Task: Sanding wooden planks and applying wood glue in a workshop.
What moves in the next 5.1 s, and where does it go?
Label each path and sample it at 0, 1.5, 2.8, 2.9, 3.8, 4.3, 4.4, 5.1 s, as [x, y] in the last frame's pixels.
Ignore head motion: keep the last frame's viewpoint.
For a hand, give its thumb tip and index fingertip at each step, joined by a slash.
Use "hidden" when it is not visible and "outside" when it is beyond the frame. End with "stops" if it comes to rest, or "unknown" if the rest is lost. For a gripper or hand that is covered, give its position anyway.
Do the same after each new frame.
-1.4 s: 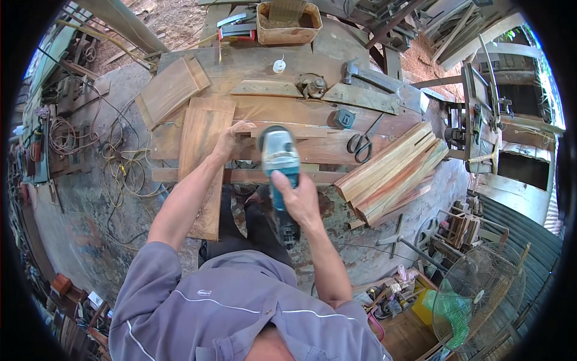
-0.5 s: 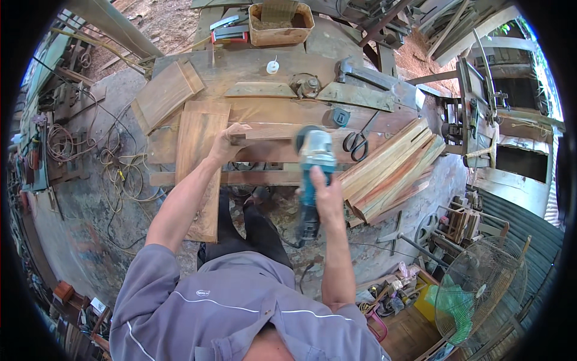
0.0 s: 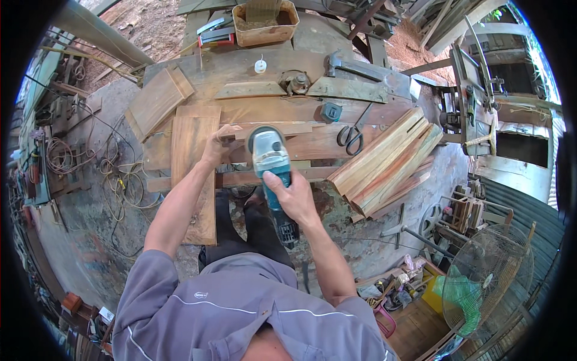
teal angle grinder with sanding disc: [274, 176] [234, 174] [348, 188] [344, 204] [304, 214] [283, 220] [280, 218] [309, 232]
light brown wooden panel: [269, 132] [261, 133] [273, 134] [271, 136] [185, 163] [185, 158] stops
reddish brown wooden panel: [160, 101] [160, 101] [160, 101] [160, 101] [160, 101] [166, 97] [159, 99] [233, 154]
left hand: [242, 144]/[241, 133] [228, 133]/[234, 127] [243, 146]/[235, 124] [247, 147]/[235, 118] [169, 157]/[164, 154] [135, 109]/[140, 110] [130, 108]/[138, 105] [208, 166]/[211, 155]
right hand: [269, 175]/[278, 176] [224, 173]/[242, 172] [367, 179]/[346, 178] [364, 197]/[341, 193] [326, 207]/[303, 204] [302, 212]/[280, 209] [301, 212]/[278, 208] [337, 233]/[309, 219]

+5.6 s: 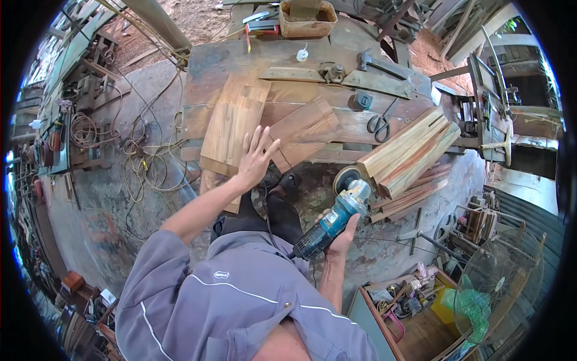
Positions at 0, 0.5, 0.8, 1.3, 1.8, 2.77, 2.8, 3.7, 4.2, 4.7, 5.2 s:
teal angle grinder with sanding disc: [337, 217] [337, 212] [340, 213] [336, 203] [341, 203] [337, 212] [337, 211] [331, 204] stops
light brown wooden panel: [234, 125] [232, 126] [213, 131] [204, 105] stops
reddish brown wooden panel: [300, 134] [299, 135] [299, 135] [299, 135] [283, 124] [287, 120] stops
long wooden plank: [231, 148] [229, 144] [218, 136] [209, 118] stops
small white glue bottle: [302, 55] [302, 55] [302, 55] [302, 55] [302, 55] [293, 73] [289, 80] [293, 130] [294, 130] [290, 131] [279, 134]
left hand: [266, 157]/[277, 142] [250, 157]/[250, 145] [234, 147]/[232, 134] [251, 140]/[241, 118] [273, 152]/[282, 128] [296, 82]/[289, 72] [294, 90]/[287, 80] [298, 135]/[291, 137] [300, 135]/[291, 139] [296, 134]/[287, 139] [284, 136]/[276, 142]
right hand: [362, 215]/[336, 204] [361, 211]/[336, 202] [364, 211]/[339, 201] [354, 198]/[332, 194] [349, 199]/[341, 195] [338, 214]/[335, 208] [339, 213]/[336, 207] [333, 205]/[328, 197] stops

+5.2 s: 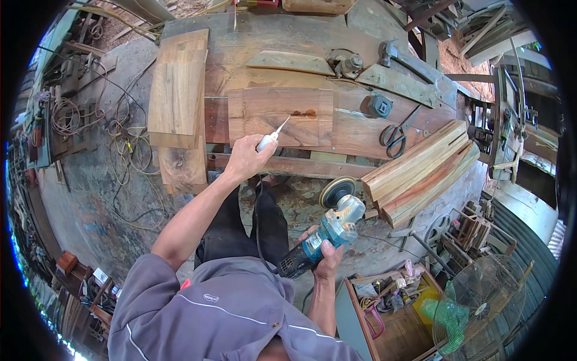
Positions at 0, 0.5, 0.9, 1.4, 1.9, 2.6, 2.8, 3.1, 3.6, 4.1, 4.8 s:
teal angle grinder with sanding disc: [325, 236] [322, 235] [321, 234] [321, 233] [322, 232] [285, 185] [277, 177] [302, 170] [304, 173] [311, 167] [269, 154]
small white glue bottle: [268, 142] [255, 143] [244, 146] [235, 149] [241, 43] [245, 41] stops
left hand: [275, 144]/[265, 147] [262, 144]/[256, 144] [252, 147]/[246, 149] [243, 151]/[238, 149] [247, 50]/[238, 39] [226, 89]/[225, 83] [233, 88]/[231, 86] [236, 90]/[231, 88] stops
right hand: [325, 242]/[323, 222] [323, 241]/[323, 219] [323, 241]/[322, 219] [323, 239]/[320, 218] [321, 241]/[322, 217] [275, 189]/[286, 182] [272, 178]/[283, 173] [296, 166]/[298, 165] [297, 168]/[297, 166] [305, 160]/[302, 163] [262, 148]/[276, 146]

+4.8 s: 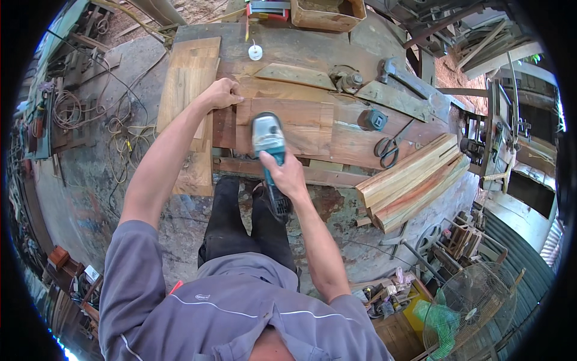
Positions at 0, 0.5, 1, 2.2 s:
teal angle grinder with sanding disc: [272, 161] [272, 157] [270, 142] [300, 141]
left hand: [240, 99]/[235, 98] [241, 98]/[239, 98] [240, 144]/[237, 145] [238, 145]/[236, 144]
right hand: [266, 155]/[278, 153] [269, 150]/[280, 150] [265, 138]/[275, 141] [293, 129]/[294, 135]

